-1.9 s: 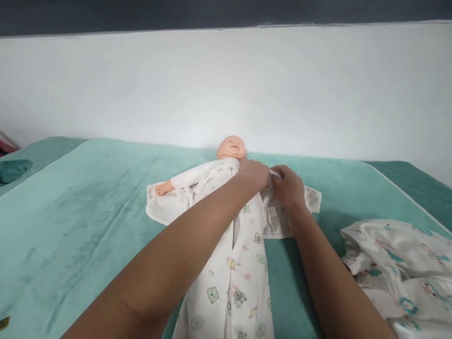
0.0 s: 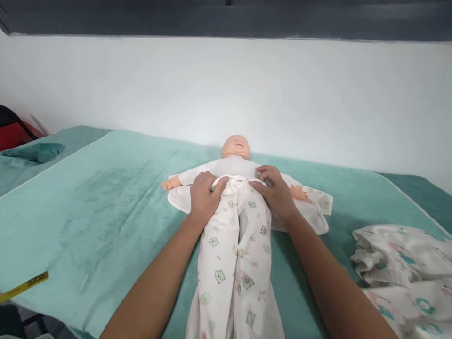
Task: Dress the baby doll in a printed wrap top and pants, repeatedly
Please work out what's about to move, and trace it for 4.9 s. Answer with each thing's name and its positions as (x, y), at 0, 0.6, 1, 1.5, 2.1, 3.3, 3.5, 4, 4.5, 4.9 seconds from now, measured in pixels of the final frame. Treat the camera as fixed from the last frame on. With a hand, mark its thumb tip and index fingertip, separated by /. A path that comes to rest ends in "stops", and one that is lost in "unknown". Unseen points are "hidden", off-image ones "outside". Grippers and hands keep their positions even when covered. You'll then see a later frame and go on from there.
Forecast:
white pants with green animal print: (235, 254) (235, 264) (234, 270) (231, 280) (235, 293) (231, 312) outside outside outside hidden
left hand: (225, 179)/(216, 192) (213, 202)/(209, 199) (215, 236)/(209, 207) (208, 233)/(203, 234) (203, 263)/(193, 258) outside/(208, 297) outside/(212, 338) outside/(178, 278) outside (114, 261)/(121, 253)
right hand: (251, 183)/(261, 186) (265, 194)/(268, 207) (258, 244)/(261, 220) (260, 243)/(262, 243) (266, 264)/(269, 261) outside/(257, 309) outside outside/(251, 331) outside (277, 140)/(278, 170)

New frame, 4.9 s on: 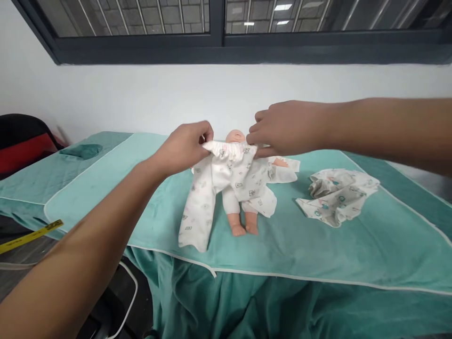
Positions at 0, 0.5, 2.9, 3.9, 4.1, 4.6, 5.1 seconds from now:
white pants with green animal print: (225, 179) (248, 150) (268, 141) (269, 142) (274, 142) (267, 155) (255, 156)
left hand: (206, 153)/(209, 148) (190, 72)/(212, 99) (234, 63)/(214, 102) (292, 29)/(301, 58) (304, 22)/(327, 57) (283, 81)/(274, 74) (281, 78)/(255, 70)
right hand: (255, 111)/(259, 129) outside/(280, 92) (328, 75)/(338, 94) (295, 14)/(303, 60) outside/(301, 63) (267, 94)/(284, 84) (287, 94)/(289, 78)

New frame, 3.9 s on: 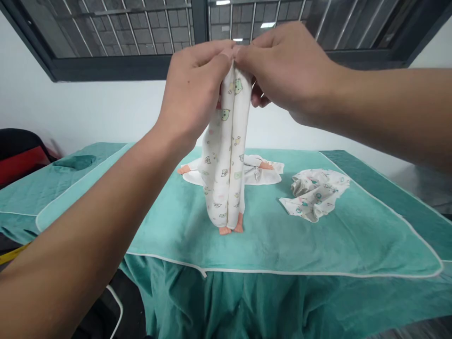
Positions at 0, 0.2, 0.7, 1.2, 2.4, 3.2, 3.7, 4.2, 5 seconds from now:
baby doll: (230, 188) (230, 188) (230, 188) (230, 188) (230, 188) (230, 188) (210, 152) (167, 144) (156, 154)
white pants with green animal print: (227, 146) (229, 146) (227, 156) (222, 157) (183, 207) (186, 193) stops
white wrap top with pale print: (258, 174) (258, 174) (258, 174) (258, 174) (258, 174) (258, 174) (258, 174) (258, 174) (204, 155)
left hand: (232, 68)/(243, 86) (234, 66)/(255, 86) (235, 100)/(229, 95) (231, 99)/(218, 92) (185, 202)/(189, 198) (200, 187)/(197, 180) (218, 166)/(222, 168) (164, 161)/(173, 168) (133, 175)/(134, 173)
right hand: (235, 57)/(244, 87) (233, 46)/(244, 89) (220, 111)/(236, 102) (242, 109)/(243, 97) (200, 240)/(201, 230) (232, 149)/(237, 148) (225, 146)/(225, 152) (183, 140)/(185, 144) (219, 157)/(224, 161)

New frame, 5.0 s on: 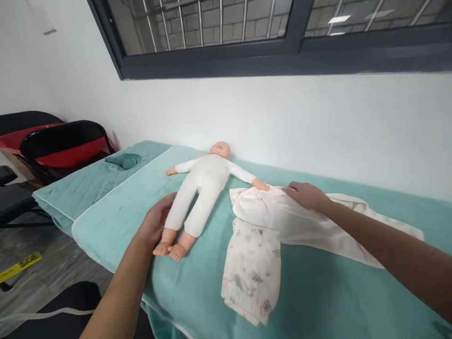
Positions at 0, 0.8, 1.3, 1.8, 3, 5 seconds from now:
white pants with green animal print: (252, 268) (277, 291) (287, 288) (338, 317) hidden hidden
white wrap top with pale print: (311, 224) (355, 317) outside outside hidden hidden
left hand: (172, 202)/(172, 197) (271, 308)/(271, 277) (278, 311)/(275, 269) outside unknown
right hand: (283, 189)/(288, 194) outside/(244, 323) outside/(320, 291) outside/(335, 306) (384, 328)/(359, 312) unknown

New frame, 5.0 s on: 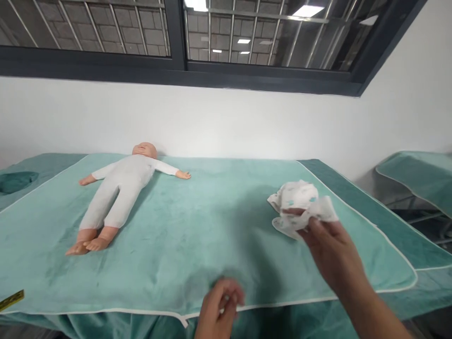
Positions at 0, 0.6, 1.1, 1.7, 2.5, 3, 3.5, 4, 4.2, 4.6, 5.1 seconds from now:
white wrap top with teal print: (302, 204) (230, 240) (227, 244) (207, 254) (161, 282) (182, 300) (218, 239) (227, 241) (222, 210) (220, 210) (218, 198)
white pants with teal print: (289, 228) (289, 228) (289, 228) (289, 228) (341, 237) (346, 235) stops
left hand: (233, 291)/(239, 291) (211, 246)/(214, 243) (202, 241)/(207, 236) (193, 209)/(188, 225) (169, 208)/(168, 222) (213, 227)/(211, 243) (131, 212)/(144, 202) (176, 190)/(173, 191) (187, 182)/(184, 177) (212, 193)/(207, 186) (209, 184)/(203, 175)
right hand: (304, 222)/(292, 216) (266, 247)/(263, 229) (263, 228)/(258, 223) (280, 234)/(293, 210) (297, 227)/(297, 223) (221, 252)/(213, 222) (274, 198)/(258, 189) (267, 182)/(259, 179) (253, 180)/(246, 174) (222, 193)/(227, 184) (224, 183)/(228, 173)

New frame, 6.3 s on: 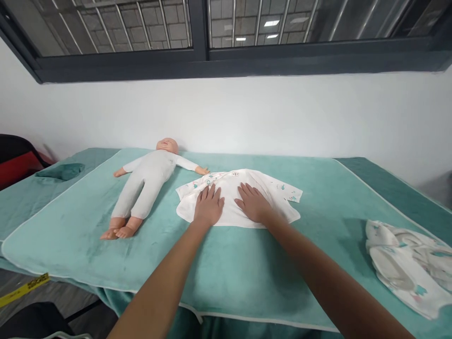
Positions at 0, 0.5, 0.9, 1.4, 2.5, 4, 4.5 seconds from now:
left hand: (223, 200)/(221, 190) (194, 225)/(208, 216) (196, 222)/(202, 221) (197, 222)/(202, 224) (191, 230)/(197, 232) (178, 189)/(182, 187) (174, 179)/(176, 176)
right hand: (236, 201)/(237, 190) (249, 232)/(243, 219) (273, 231)/(262, 226) (271, 226)/(271, 231) (294, 195)/(301, 194) (284, 190)/(282, 192) (285, 190)/(284, 192)

